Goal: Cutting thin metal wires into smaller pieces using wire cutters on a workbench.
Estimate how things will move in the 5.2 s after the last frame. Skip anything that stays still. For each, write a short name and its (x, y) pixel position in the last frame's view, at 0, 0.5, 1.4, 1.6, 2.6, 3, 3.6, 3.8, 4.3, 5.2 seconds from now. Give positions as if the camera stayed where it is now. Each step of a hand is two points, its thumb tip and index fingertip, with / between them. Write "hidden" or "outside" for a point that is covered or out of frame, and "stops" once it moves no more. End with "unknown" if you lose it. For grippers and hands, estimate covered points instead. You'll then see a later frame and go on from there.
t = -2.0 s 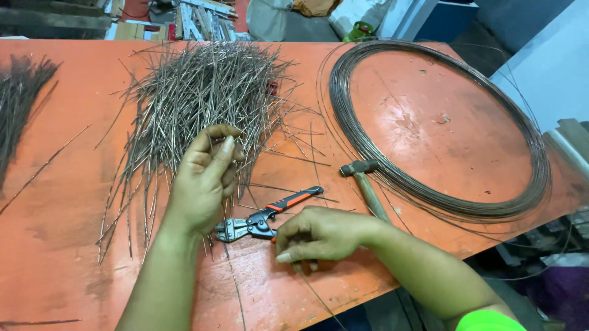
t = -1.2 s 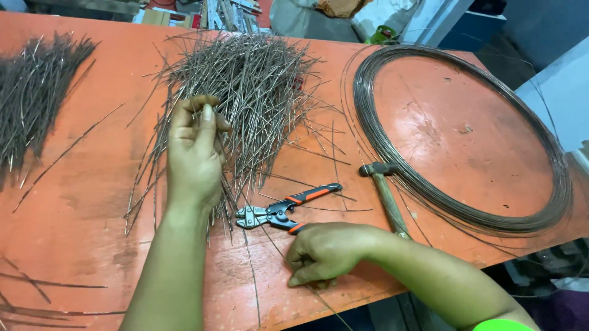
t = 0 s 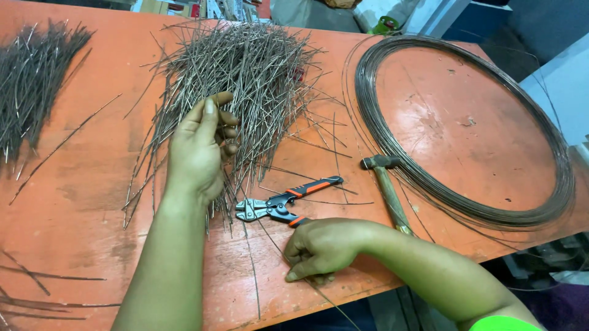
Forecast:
orange and black wire cutters: (281, 205) (282, 207) (303, 172) (299, 190) (288, 196) (283, 197) (271, 201) (272, 199) (304, 122) (301, 118)
long thin wire strand: (271, 239) (274, 249) (264, 241) (263, 241) (258, 246) (260, 247) (258, 250) (260, 248) (309, 236) (288, 236)
left hand: (212, 104)/(229, 98) (208, 98)/(218, 87) (193, 92)/(203, 80) (191, 90)/(201, 77) (179, 86)/(190, 74) (182, 88)/(193, 76) (183, 89)/(192, 75) (179, 89)/(185, 78) (259, 133)/(263, 125) (262, 133)/(275, 127)
right hand: (288, 281)/(314, 273) (296, 245)/(294, 196) (312, 186)/(302, 170) (307, 207)/(284, 186) (293, 213)/(282, 199) (290, 214)/(278, 202) (290, 217)/(290, 200) (294, 214)/(292, 201) (317, 150)/(313, 136) (306, 143)/(308, 139)

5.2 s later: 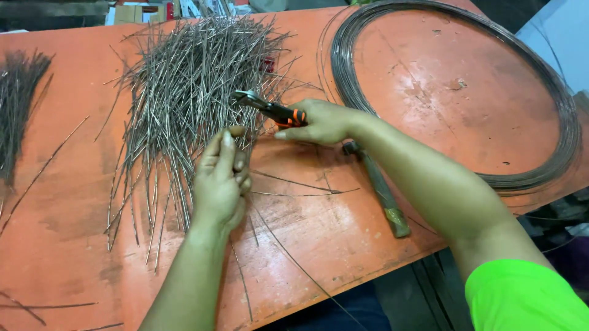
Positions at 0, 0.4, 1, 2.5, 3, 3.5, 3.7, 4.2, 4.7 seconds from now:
orange and black wire cutters: (275, 110) (280, 183) (274, 196) (284, 113) (280, 190) (269, 201) (266, 190) (280, 107) (279, 114)
long thin wire strand: (272, 234) (261, 241) (260, 242) (280, 242) (255, 244) (259, 250) (267, 256) (282, 241) (270, 250)
left hand: (227, 136)/(240, 127) (157, 120)/(172, 111) (143, 119)/(160, 110) (240, 140)/(256, 134) (137, 129)/(155, 120) (142, 126)/(161, 123) (147, 128)/(163, 116) (243, 144)/(258, 139) (239, 141)/(255, 138)
right hand: (279, 137)/(283, 132) (294, 193)/(292, 188) (288, 204)/(288, 200) (289, 137)/(303, 141) (294, 201)/(294, 194) (286, 210)/(290, 202) (286, 199)/(292, 192) (292, 129)/(289, 121) (290, 142)/(288, 130)

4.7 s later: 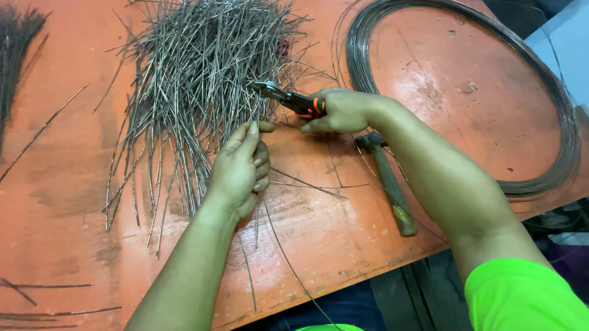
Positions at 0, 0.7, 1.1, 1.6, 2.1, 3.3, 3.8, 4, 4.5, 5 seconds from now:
orange and black wire cutters: (295, 101) (295, 151) (283, 185) (268, 193) (288, 114) (293, 103) (280, 180) (275, 190) (264, 195) (276, 100)
long thin wire strand: (278, 241) (255, 238) (254, 244) (255, 246) (284, 248) (261, 244) (246, 251) (246, 253) (248, 255) (305, 230)
left hand: (254, 126)/(272, 125) (177, 97)/(195, 88) (153, 96)/(171, 89) (154, 95)/(171, 88) (172, 104)/(187, 93) (245, 120)/(264, 122) (153, 91)/(175, 94) (149, 93)/(172, 94) (149, 92)/(171, 92) (205, 112)/(225, 109)
right hand: (304, 131)/(302, 120) (306, 169)/(305, 156) (300, 198)/(301, 188) (286, 207)/(293, 193) (302, 137)/(303, 129) (300, 129)/(306, 128) (297, 195)/(293, 183) (293, 199)/(295, 194) (284, 206)/(285, 197) (284, 126)/(294, 118)

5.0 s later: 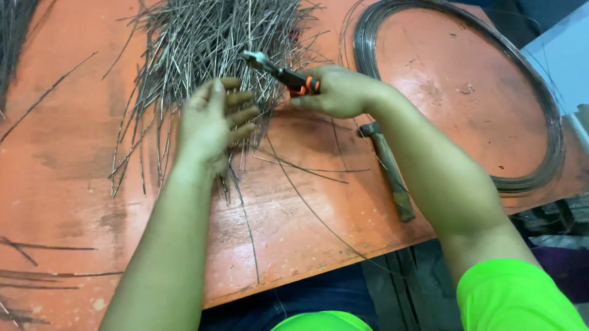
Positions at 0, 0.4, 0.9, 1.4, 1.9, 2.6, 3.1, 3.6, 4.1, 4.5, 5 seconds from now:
orange and black wire cutters: (288, 78) (285, 71) (290, 72) (284, 150) (277, 151) (273, 80) (260, 110) (263, 123) (265, 126) (276, 117) (278, 147)
long thin wire strand: (308, 208) (308, 206) (282, 197) (277, 200) (276, 198) (317, 187) (288, 192) (287, 197) (290, 202) hidden hidden
left hand: (220, 83)/(238, 82) (250, 101)/(265, 100) (197, 73)/(211, 78) (147, 54)/(163, 57) (154, 53)/(170, 56) (207, 69)/(221, 74) (208, 74)/(210, 74) (219, 85)/(223, 86) (214, 93)/(220, 91) (186, 73)/(193, 79) (208, 93)/(209, 93)
right hand: (295, 104)/(304, 98) (290, 98)/(300, 93) (287, 99)/(316, 96) (301, 159)/(298, 154) (298, 155)/(290, 151) (294, 101)/(299, 95) (281, 126)/(276, 119) (286, 146)/(293, 133) (288, 151)/(294, 135) (281, 139)/(293, 142) (288, 170)/(291, 136)

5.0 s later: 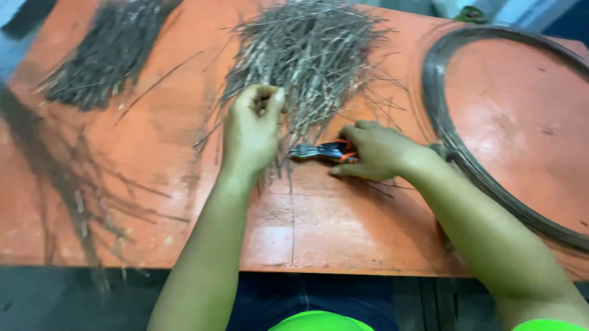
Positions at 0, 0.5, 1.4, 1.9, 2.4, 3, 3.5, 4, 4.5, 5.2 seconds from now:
orange and black wire cutters: (329, 152) (325, 159) (359, 153) stops
long thin wire strand: hidden hidden (205, 129) (298, 201) (356, 210) (351, 229) (353, 192) (353, 185) (356, 213) (379, 219)
left hand: (281, 93)/(281, 94) (109, 166)/(111, 169) (219, 127)/(222, 119) (349, 124)/(352, 123) (361, 179)/(359, 179) (337, 141)/(345, 132) (352, 185)/(351, 181) (336, 142)/(344, 134) (366, 198)/(366, 206) (330, 146)/(337, 142)
right hand: (335, 174)/(343, 144) (328, 177)/(338, 144) (423, 140)/(444, 118) (379, 192)/(381, 190) (411, 127)/(399, 125) (347, 205)/(341, 189) (414, 101)/(416, 83) (357, 191)/(350, 148) (428, 122)/(408, 115) (378, 173)/(374, 180)

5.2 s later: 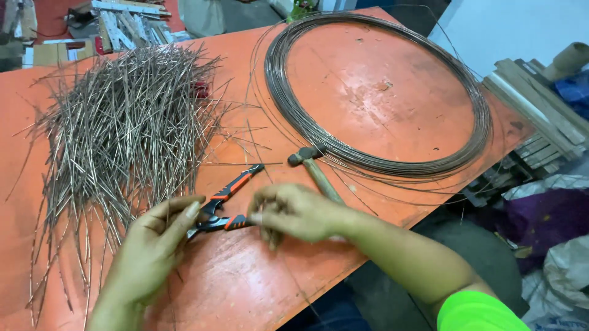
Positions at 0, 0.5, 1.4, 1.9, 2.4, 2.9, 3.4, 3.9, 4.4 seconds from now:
long thin wire strand: (279, 256) (258, 258) (224, 267) (254, 259) (211, 251) (215, 270) (246, 255) (245, 245) (256, 234)
left hand: (197, 211)/(206, 200) (252, 236)/(254, 236) (198, 198)/(205, 179) (252, 229)/(259, 223) (164, 195)/(171, 169) (122, 189)/(119, 167) (231, 214)/(242, 196) (235, 213)/(235, 204) (226, 208)/(227, 200)
right hand: (250, 218)/(253, 223) (265, 195)/(255, 200) (268, 328)/(271, 323) (227, 129)/(218, 115) (220, 280)/(224, 269) (271, 317)/(275, 308) (206, 135)/(192, 129) (210, 149)/(205, 147) (199, 168)/(206, 166)

